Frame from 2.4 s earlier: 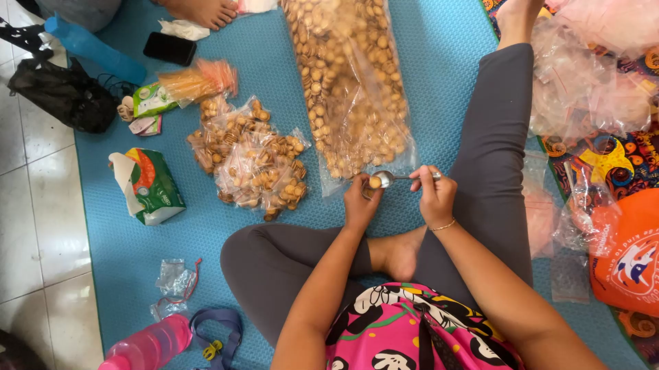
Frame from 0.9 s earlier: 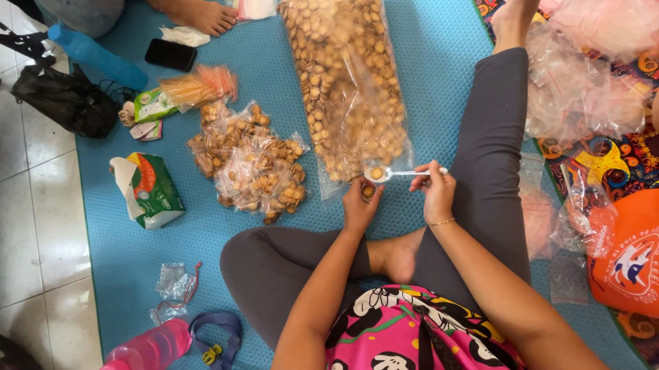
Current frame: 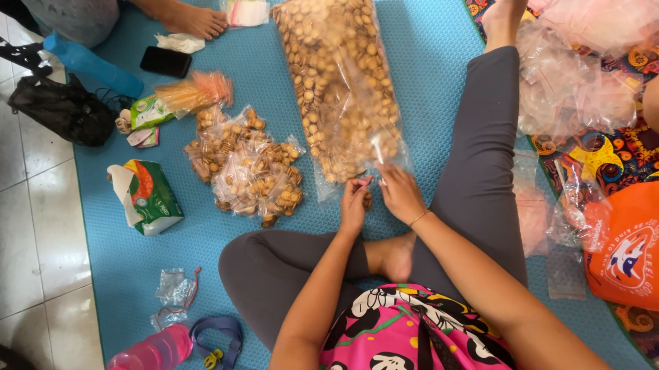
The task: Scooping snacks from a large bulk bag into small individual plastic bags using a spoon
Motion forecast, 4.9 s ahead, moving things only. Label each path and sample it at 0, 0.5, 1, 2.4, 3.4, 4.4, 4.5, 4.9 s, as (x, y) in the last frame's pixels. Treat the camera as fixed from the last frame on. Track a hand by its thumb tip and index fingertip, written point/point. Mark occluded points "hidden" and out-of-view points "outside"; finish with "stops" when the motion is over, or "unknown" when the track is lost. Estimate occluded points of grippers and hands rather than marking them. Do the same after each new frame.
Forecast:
small clear zip bag: (366, 195) (368, 195) (374, 196) (377, 190) (237, 189) hidden hidden hidden
left hand: (365, 186)/(367, 184) (355, 181)/(359, 182) (365, 183)/(365, 179) (357, 180)/(370, 180) (242, 201)/(217, 204) (291, 208)/(285, 203) (291, 208)/(287, 204) (292, 210)/(290, 206)
right hand: (380, 182)/(376, 166) (385, 186)/(376, 172) (373, 180)/(375, 178) (387, 168)/(381, 172) (389, 171)/(385, 175) (510, 152)/(509, 149) (515, 161)/(523, 156) (523, 170)/(524, 166)

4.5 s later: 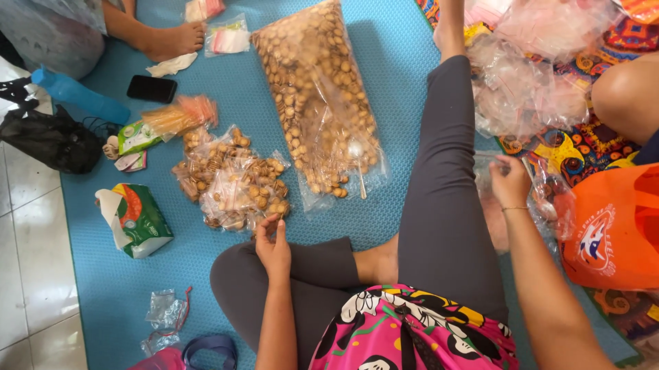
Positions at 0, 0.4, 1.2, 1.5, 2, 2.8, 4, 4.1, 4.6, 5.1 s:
small clear zip bag: hidden hidden (527, 174) (469, 170) (364, 224) (345, 205) (361, 212) (361, 212) (349, 206) (348, 205)
left hand: (280, 222)/(275, 217) (281, 223)/(278, 220) (284, 219)/(281, 216) (318, 212)/(318, 209) (349, 204)/(351, 204) (346, 201)/(349, 201) (365, 214)/(364, 188) (362, 211)/(366, 193) (358, 204)/(355, 194) (357, 201)/(351, 194)
right hand: (490, 163)/(497, 158) (500, 171)/(501, 168) (529, 180)/(533, 181) (469, 163)/(483, 149) (368, 221)/(362, 211) (495, 150)/(503, 132) (349, 243)/(359, 223) (349, 241)/(364, 225) (362, 192)/(358, 173) (370, 172)/(363, 162)

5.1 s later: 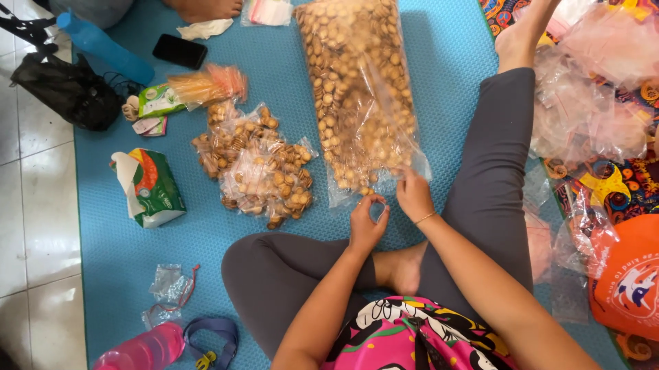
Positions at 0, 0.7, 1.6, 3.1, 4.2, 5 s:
metal spoon: (396, 174) (398, 176) (414, 186) (403, 202) (407, 187) (410, 201)
right hand: (403, 178)/(396, 166) (409, 189)/(400, 174) (427, 183)/(418, 185) (411, 194)/(403, 203) (420, 180)/(407, 182) (428, 185)/(416, 199)

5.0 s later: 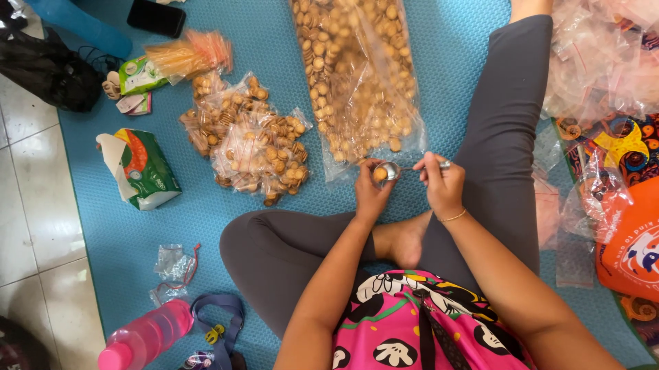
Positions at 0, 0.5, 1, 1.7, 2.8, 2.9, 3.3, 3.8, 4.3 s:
metal spoon: (409, 170) (417, 148) (408, 151) (402, 159) (424, 156) (411, 154) (402, 154) (411, 152) (428, 161)
left hand: (397, 176)/(379, 160) (396, 172)/(382, 161) (397, 172)/(384, 161) (394, 173)/(380, 164) (398, 165)/(382, 157) (397, 164)/(382, 157) (392, 163)/(381, 156) (388, 163)/(379, 159) (399, 160)/(390, 151)
right hand: (428, 152)/(415, 168) (437, 143)/(425, 151) (428, 149)/(416, 148) (420, 154)/(408, 153) (443, 149)/(431, 155) (425, 152)/(416, 154) (418, 155)/(409, 151) (430, 152)/(419, 149) (460, 149)/(441, 156)

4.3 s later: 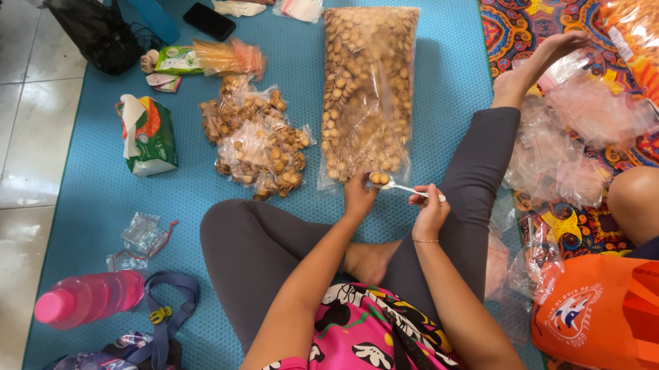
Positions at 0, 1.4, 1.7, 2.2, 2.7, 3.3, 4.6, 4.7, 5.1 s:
metal spoon: (405, 188) (386, 185) (386, 185) (399, 190) (395, 188) (382, 173) (376, 186) stops
left hand: (381, 183)/(375, 174) (383, 188)/(373, 178) (381, 188)/(371, 180) (381, 188)/(369, 179) (376, 184)/(371, 171) (366, 169)/(369, 166) (374, 181)/(373, 180) (374, 181)/(373, 181) (365, 178)/(367, 179)
right hand: (433, 184)/(417, 187) (400, 186)/(393, 182) (401, 187)/(393, 184) (421, 188)/(409, 188) (411, 189)/(400, 191) (372, 194)/(372, 178) (375, 181)/(378, 180) (376, 180)/(378, 179) (385, 176)/(382, 179)

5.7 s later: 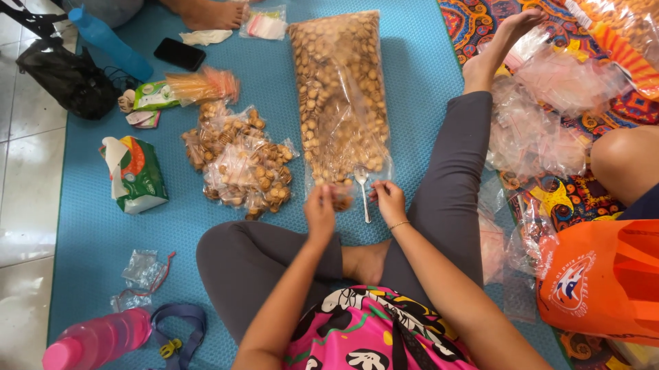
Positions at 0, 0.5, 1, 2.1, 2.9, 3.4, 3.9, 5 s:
small clear zip bag: (339, 197) (239, 172) (236, 167) hidden hidden hidden hidden hidden
small clear zip bag: hidden hidden hidden (428, 150) (349, 209) (351, 207) (346, 207) (363, 211)
left hand: (324, 185)/(333, 192) (239, 175)/(246, 175) (243, 172)/(222, 168) (351, 192)/(348, 182) (348, 202)/(350, 202) (353, 202)/(349, 201) (344, 207)/(342, 197) (363, 215)/(363, 194)
right hand: (376, 181)/(371, 186) (377, 183)/(373, 188) (411, 181)/(408, 184) (421, 157)/(421, 163) (350, 210)/(351, 204) (356, 204)/(351, 198) (357, 212)/(347, 210) (355, 216)/(361, 211)

